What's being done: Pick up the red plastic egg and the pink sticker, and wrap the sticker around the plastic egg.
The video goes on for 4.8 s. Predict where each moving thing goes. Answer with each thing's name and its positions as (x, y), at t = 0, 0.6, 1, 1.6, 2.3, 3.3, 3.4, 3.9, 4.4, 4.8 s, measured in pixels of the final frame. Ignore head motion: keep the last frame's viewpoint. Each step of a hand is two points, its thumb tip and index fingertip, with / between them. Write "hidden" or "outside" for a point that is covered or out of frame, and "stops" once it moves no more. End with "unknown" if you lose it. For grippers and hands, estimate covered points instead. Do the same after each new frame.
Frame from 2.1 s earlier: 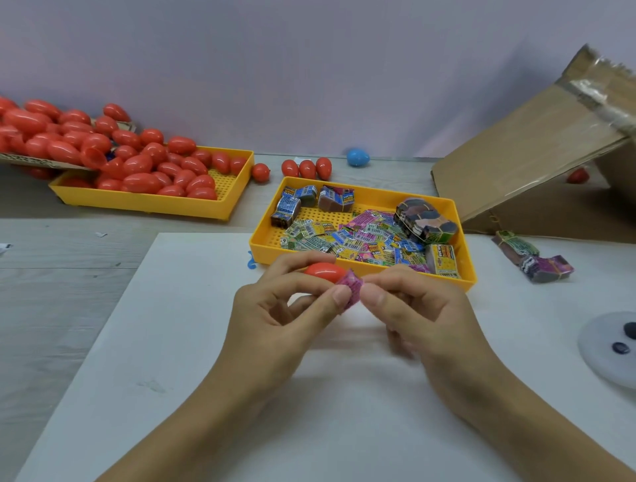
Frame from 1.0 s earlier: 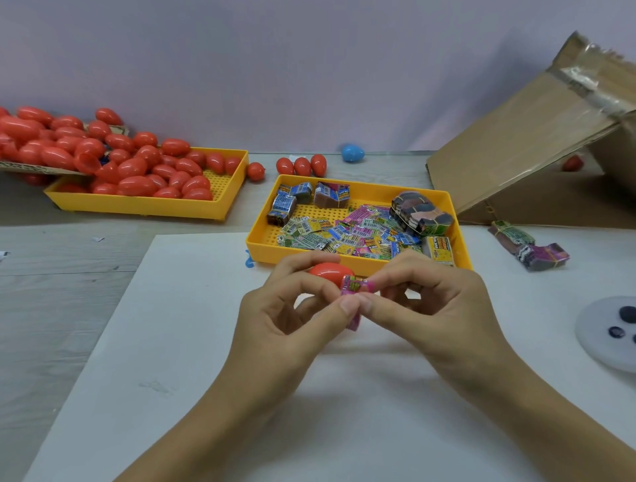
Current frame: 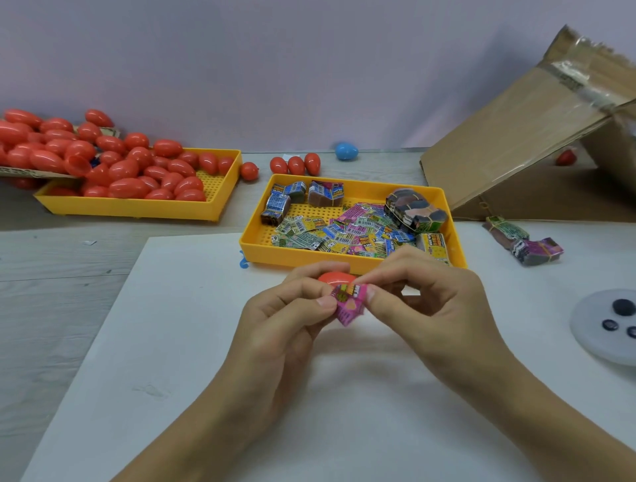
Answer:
red plastic egg: (336, 278) (316, 270) (316, 285) (324, 293) (327, 297) (322, 298) (321, 294) (328, 299) stops
pink sticker sleeve: (349, 302) (371, 274) (364, 285) (362, 301) (364, 310) (358, 312) (357, 307) (364, 300) stops
left hand: (337, 309)/(347, 312) (324, 283)/(335, 241) (329, 296)/(331, 251) (335, 307)/(338, 264) (337, 313)/(349, 262) (338, 300)/(344, 277) (339, 298)/(340, 273) (330, 299)/(347, 262) (331, 300)/(349, 268) (339, 300)/(347, 280)
right hand: (360, 295)/(352, 292) (370, 274)/(368, 267) (366, 288)/(351, 262) (362, 298)/(345, 280) (365, 298)/(348, 286) (354, 308)/(352, 293) (350, 304)/(360, 296) (373, 288)/(359, 279) (372, 294)/(358, 290) (366, 297)/(356, 295)

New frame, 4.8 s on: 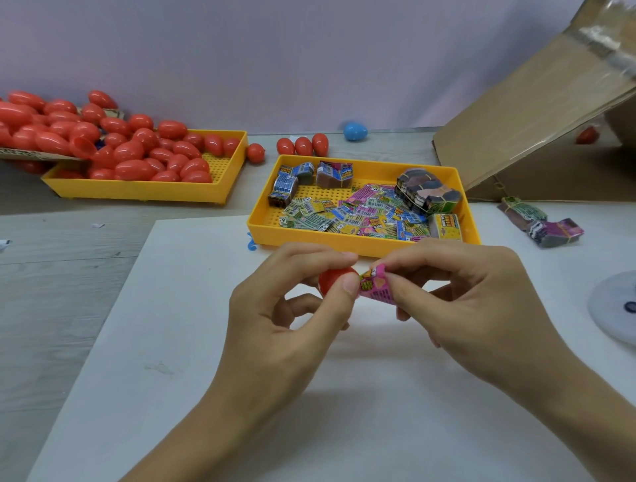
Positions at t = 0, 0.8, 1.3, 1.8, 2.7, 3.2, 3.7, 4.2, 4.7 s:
red plastic egg: (336, 281) (337, 271) (341, 274) (348, 265) (344, 269) (355, 280) (354, 278) (344, 273) (342, 274)
pink sticker sleeve: (376, 284) (373, 276) (377, 277) (384, 276) (378, 281) (384, 283) (388, 281) (381, 286) (379, 286)
left hand: (350, 279)/(359, 259) (347, 275)/(354, 247) (353, 282)/(353, 245) (356, 278)/(349, 232) (353, 279)/(347, 242) (361, 288)/(359, 254) (364, 291)/(356, 250) (359, 283)/(351, 247) (350, 279)/(345, 253)
right hand: (379, 277)/(368, 274) (384, 271)/(384, 265) (388, 272)/(369, 259) (405, 259)/(374, 241) (390, 273)/(362, 261) (375, 281)/(372, 298) (395, 276)/(380, 267) (376, 282)/(377, 269) (380, 280)/(377, 256)

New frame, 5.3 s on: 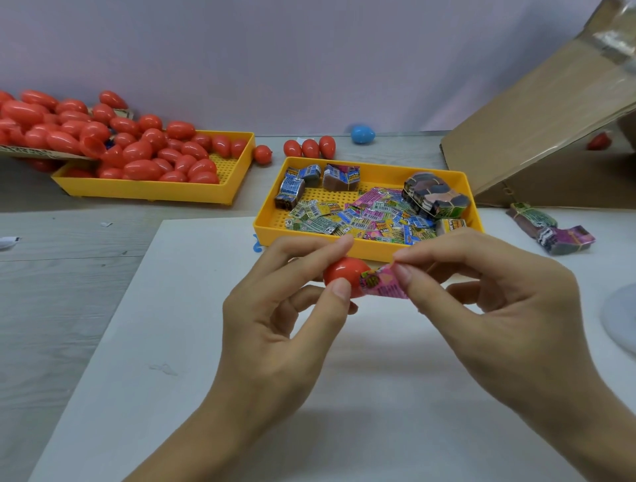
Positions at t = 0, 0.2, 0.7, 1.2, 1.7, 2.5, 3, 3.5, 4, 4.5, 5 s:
red plastic egg: (347, 275) (345, 278) (350, 287) (352, 290) (353, 293) (354, 295) (354, 296) (351, 294) (340, 275) (349, 278) (351, 283)
pink sticker sleeve: (385, 281) (383, 280) (379, 278) (380, 293) (385, 292) (383, 296) (385, 299) (385, 303) (378, 293) (389, 288) (385, 295)
left hand: (342, 280)/(349, 231) (338, 275)/(353, 235) (344, 274)/(361, 236) (339, 274)/(364, 248) (339, 275)/(364, 250) (345, 279)/(371, 258) (345, 279)/(371, 257) (357, 288)/(379, 260) (351, 277)/(358, 239) (351, 286)/(370, 240) (353, 287)/(368, 240)
right hand: (404, 269)/(398, 259) (398, 269)/(401, 261) (384, 282)/(386, 280) (380, 297)/(388, 303) (380, 290)/(368, 268) (386, 293)/(371, 271) (389, 296)/(372, 274) (391, 298)/(372, 277) (378, 296)/(377, 279) (384, 291)/(380, 272) (386, 300)/(367, 275)

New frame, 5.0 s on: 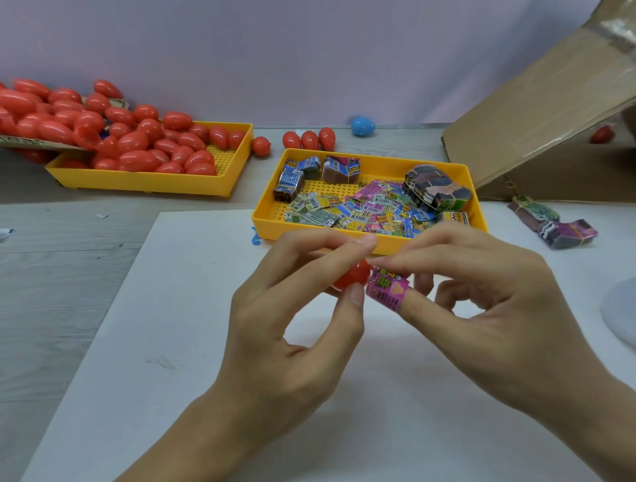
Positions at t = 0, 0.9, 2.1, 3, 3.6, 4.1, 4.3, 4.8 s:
red plastic egg: (352, 275) (335, 264) (350, 276) (354, 281) (349, 285) (341, 272) (343, 273) (356, 285)
left hand: (353, 279)/(369, 231) (362, 273)/(376, 262) (365, 285)/(379, 239) (358, 285)/(377, 235) (365, 280)/(380, 241) (353, 273)/(361, 223) (355, 276)/(364, 225) (366, 283)/(368, 241)
right hand: (387, 293)/(368, 268) (384, 281)/(381, 267) (395, 274)/(379, 253) (399, 281)/(383, 261) (382, 291)/(374, 279) (388, 291)/(378, 272) (394, 285)/(374, 266) (382, 288)/(374, 276)

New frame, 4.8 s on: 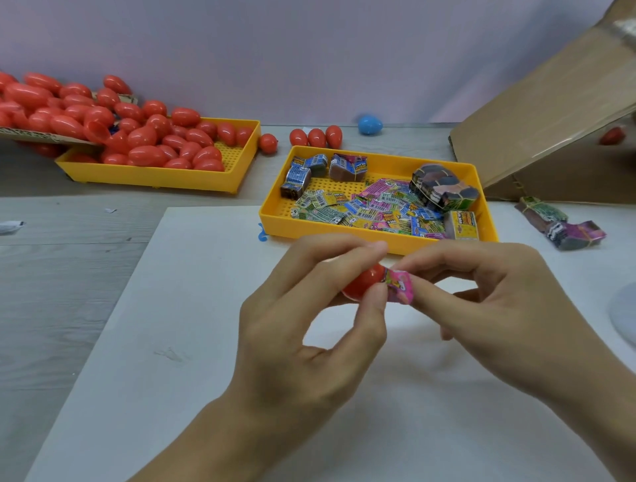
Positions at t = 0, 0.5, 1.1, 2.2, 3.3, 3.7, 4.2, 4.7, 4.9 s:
red plastic egg: (365, 281) (360, 264) (355, 261) (357, 264) (382, 274) (383, 272) (343, 257) (325, 254) (321, 256)
pink sticker sleeve: (397, 285) (398, 276) (394, 272) (395, 280) (414, 285) (413, 283) (405, 277) (411, 270) (411, 270)
left hand: (375, 279)/(377, 237) (361, 276)/(374, 233) (359, 271)/(362, 216) (361, 276)/(362, 222) (385, 290)/(385, 223) (380, 287)/(381, 217) (365, 265)/(343, 221) (342, 257)/(335, 232) (341, 254)/(333, 232)
right hand: (390, 285)/(383, 272) (400, 295)/(393, 273) (399, 279)/(396, 261) (398, 285)/(377, 285) (409, 262)/(366, 265) (410, 259)/(365, 264) (401, 255)/(405, 244) (430, 220)/(443, 203) (387, 258)/(406, 237)

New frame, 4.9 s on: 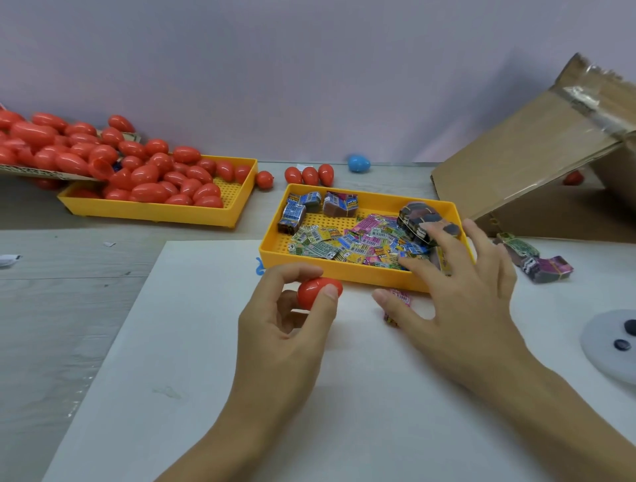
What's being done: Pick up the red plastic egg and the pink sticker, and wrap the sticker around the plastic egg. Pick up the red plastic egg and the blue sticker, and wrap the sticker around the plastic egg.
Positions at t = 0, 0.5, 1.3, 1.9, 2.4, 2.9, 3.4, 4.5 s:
red plastic egg: (319, 293) (321, 292) (319, 291) (320, 291) (319, 290) (314, 309) (321, 314) (335, 312)
blue sticker sleeve: (404, 257) (404, 257) hidden hidden (416, 249) (371, 315) (365, 304) (385, 297)
left hand: (337, 291)/(330, 271) (340, 292)/(331, 270) (338, 293)/(329, 270) (337, 291)/(326, 270) (343, 286)/(322, 267) (348, 296)/(370, 305) (377, 316)/(367, 312) (391, 330)/(386, 290)
right hand: (379, 292)/(396, 270) (399, 285)/(410, 281) (406, 277)/(408, 271) (406, 291)/(401, 272) (433, 253)/(439, 221) (384, 308)/(386, 257) (391, 305)/(381, 272) (382, 326)/(381, 313)

